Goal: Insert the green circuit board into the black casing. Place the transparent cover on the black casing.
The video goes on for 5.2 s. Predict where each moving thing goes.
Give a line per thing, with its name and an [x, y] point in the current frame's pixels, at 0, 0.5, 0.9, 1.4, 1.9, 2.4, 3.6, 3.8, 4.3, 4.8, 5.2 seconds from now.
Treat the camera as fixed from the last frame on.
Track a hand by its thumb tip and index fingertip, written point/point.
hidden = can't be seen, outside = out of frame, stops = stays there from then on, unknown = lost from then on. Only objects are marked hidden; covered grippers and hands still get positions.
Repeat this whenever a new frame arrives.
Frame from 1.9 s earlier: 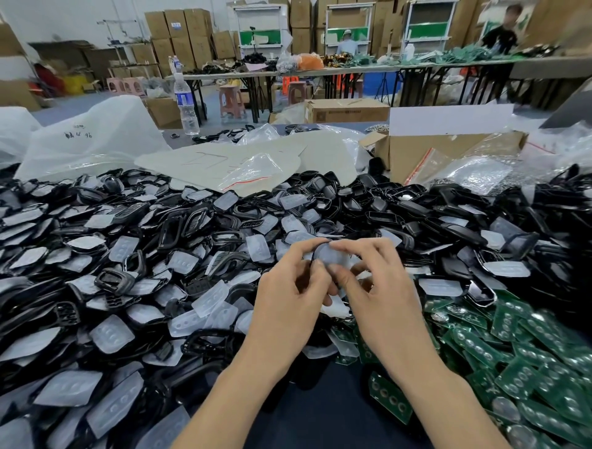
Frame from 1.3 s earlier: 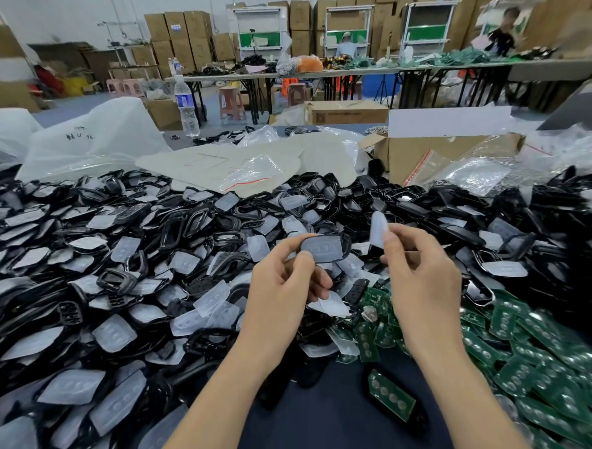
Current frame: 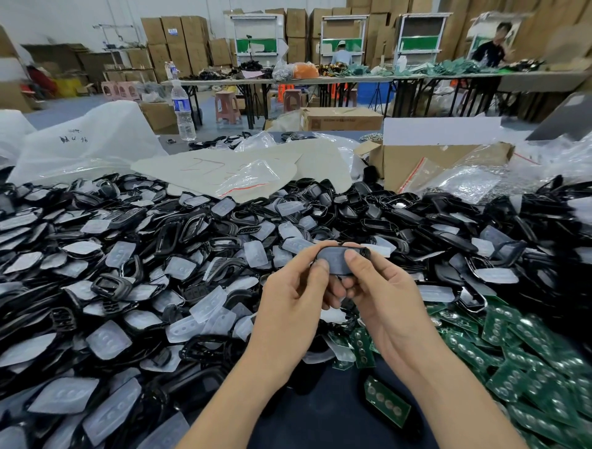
black casing half with translucent pad: [339, 260] [344, 270] [349, 273] [354, 279] [350, 272] [342, 267] [335, 268] [330, 263] [329, 264] [303, 260] [310, 264]
black casing half with green circuit board: [388, 402] [388, 402] [388, 402] [388, 402] [388, 402] [388, 402] [388, 402] [388, 402] [388, 402] [388, 402] [384, 388]
left hand: [323, 261]/[345, 250] [330, 269]/[356, 254] [333, 273]/[351, 252] [337, 285]/[364, 252] [328, 277]/[350, 254] [323, 263]/[351, 252] [320, 258]/[339, 253] [313, 255]/[335, 253] [310, 256]/[332, 254] [284, 253]/[297, 242] [292, 260]/[301, 250]
right hand: [345, 254]/[335, 258] [333, 264]/[331, 260] [328, 268]/[337, 262] [327, 283]/[342, 272] [338, 268]/[337, 262] [342, 265]/[328, 254] [343, 272]/[336, 261] [346, 264]/[330, 254] [341, 259]/[329, 254] [381, 283]/[365, 286] [369, 394]/[377, 381]

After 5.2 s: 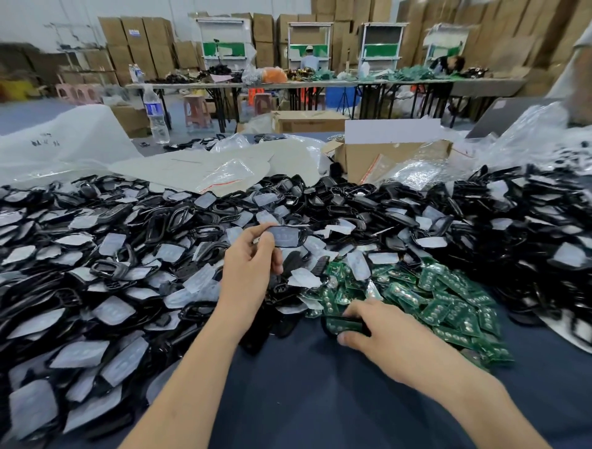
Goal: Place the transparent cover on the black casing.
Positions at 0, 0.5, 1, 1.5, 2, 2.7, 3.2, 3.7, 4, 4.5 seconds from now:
black casing half with translucent pad: [283, 236] [280, 237] [271, 225] [263, 223] [268, 220] [280, 228] [288, 231] stops
black casing half with green circuit board: [344, 325] [300, 223] [296, 226] [308, 227] [303, 237] [304, 241] [306, 241] [304, 245] [302, 243] [308, 238]
left hand: [269, 234]/[276, 225] [266, 230]/[280, 219] [279, 231]/[288, 239] [262, 226]/[277, 226] [266, 226]/[275, 216] [280, 234]/[281, 218] [290, 241]/[289, 222] [288, 240]/[287, 222] [287, 240]/[286, 218] [281, 236]/[288, 225]
right hand: [333, 332]/[340, 324] [295, 224]/[287, 223] [293, 228]/[282, 224] [300, 228]/[295, 220] [293, 236]/[285, 230] [297, 239]/[285, 236] [296, 245]/[289, 243] [296, 247]/[287, 248] [294, 242]/[285, 246] [300, 237]/[291, 236]

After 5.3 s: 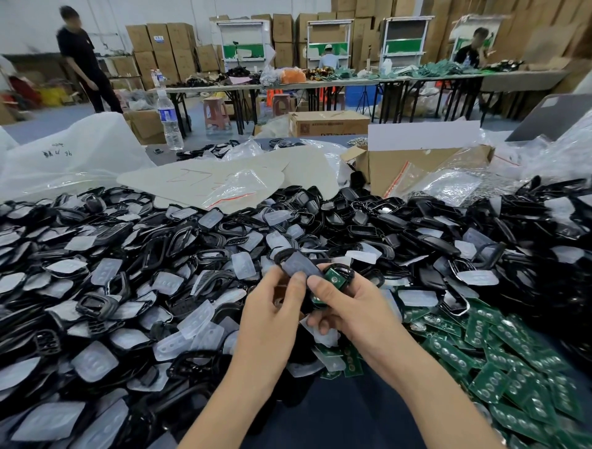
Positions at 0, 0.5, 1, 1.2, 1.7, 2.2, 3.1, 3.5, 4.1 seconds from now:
black casing half with translucent pad: [298, 266] [296, 271] [297, 273] [297, 272] [302, 274] [321, 274] [323, 271] [319, 275] [317, 278]
black casing half with green circuit board: [330, 283] [322, 283] [320, 284] [318, 282] [320, 281] [327, 275] [327, 273] [322, 279] [320, 282]
left hand: [300, 273]/[307, 291] [292, 274]/[296, 258] [298, 281]/[296, 263] [297, 281]/[295, 259] [303, 285]/[299, 255] [314, 297]/[321, 251] [319, 289]/[318, 276] [317, 289]/[310, 278] [316, 288]/[305, 284]
right hand: [307, 280]/[302, 273] [314, 287]/[300, 280] [306, 287]/[295, 288] [308, 277]/[292, 275] [307, 279]/[293, 283] [311, 278]/[296, 287] [322, 268]/[298, 271] [327, 260]/[298, 271] [332, 259]/[304, 275]

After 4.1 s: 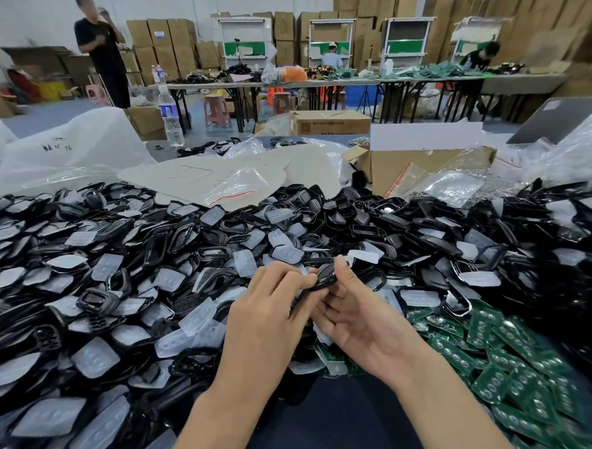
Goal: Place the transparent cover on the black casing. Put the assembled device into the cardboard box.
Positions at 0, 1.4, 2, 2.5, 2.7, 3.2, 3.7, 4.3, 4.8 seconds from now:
black casing half with translucent pad: [321, 277] [319, 270] [314, 275] [312, 269] [313, 268] [307, 275] [307, 275] [307, 280] [305, 287]
black casing half with green circuit board: [324, 280] [322, 273] [316, 277] [314, 272] [315, 271] [309, 276] [309, 277] [309, 282] [307, 289]
left hand: [320, 287]/[309, 282] [308, 277]/[312, 267] [299, 279]/[306, 274] [304, 277]/[311, 263] [308, 276]/[318, 263] [312, 277]/[323, 260] [310, 277]/[323, 260] [292, 265]/[301, 263] [297, 264]/[311, 270]
right hand: [337, 257]/[307, 273] [323, 276]/[315, 258] [321, 276]/[313, 266] [326, 271]/[331, 260] [327, 269]/[338, 260] [321, 273]/[323, 273] [319, 277]/[323, 278] [323, 270]/[322, 270] [319, 281]/[316, 266]

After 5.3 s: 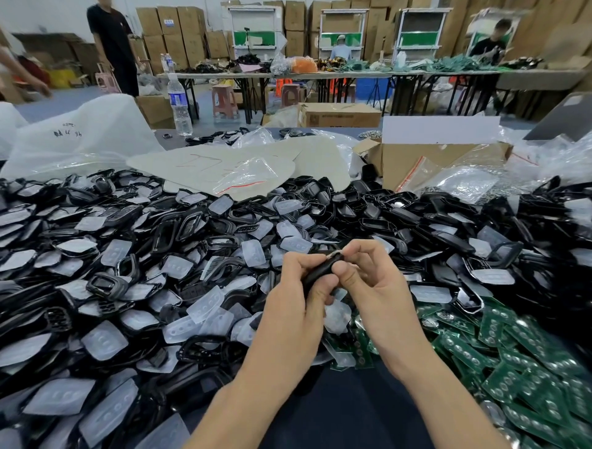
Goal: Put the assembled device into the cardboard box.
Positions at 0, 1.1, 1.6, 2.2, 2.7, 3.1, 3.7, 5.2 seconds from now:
black casing half with translucent pad: [321, 270] [314, 282] [318, 282] [325, 262] [323, 266] [323, 271] [336, 278] hidden
black casing half with green circuit board: [323, 272] [314, 282] [318, 284] [326, 264] [324, 268] [324, 272] [338, 280] hidden
left hand: [334, 271]/[332, 263] [311, 285]/[314, 273] [307, 285]/[317, 273] [315, 266]/[322, 244] [315, 268]/[325, 257] [303, 277]/[317, 274] [327, 269]/[329, 258] unknown
right hand: [337, 262]/[340, 258] [331, 280]/[327, 278] [336, 280]/[329, 280] [332, 267]/[335, 256] [329, 268]/[332, 263] [333, 278]/[332, 279] [345, 276]/[337, 268] unknown

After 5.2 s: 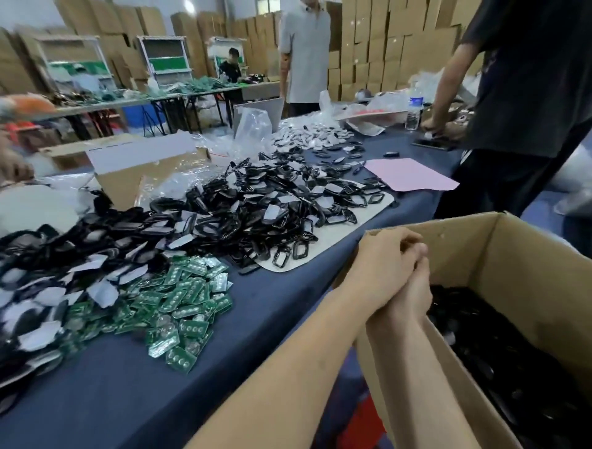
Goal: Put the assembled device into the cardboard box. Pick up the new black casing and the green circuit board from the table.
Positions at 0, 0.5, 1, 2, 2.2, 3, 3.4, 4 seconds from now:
black casing frame: hidden hidden hidden [33, 288] [37, 287] [51, 286] [63, 279] [75, 278]
green circuit board: hidden hidden hidden outside [0, 325] outside outside outside
left hand: [420, 246]/[422, 242] [61, 304]/[69, 283] [51, 345]/[37, 332] [0, 322]/outside outside outside/[4, 319] outside outside

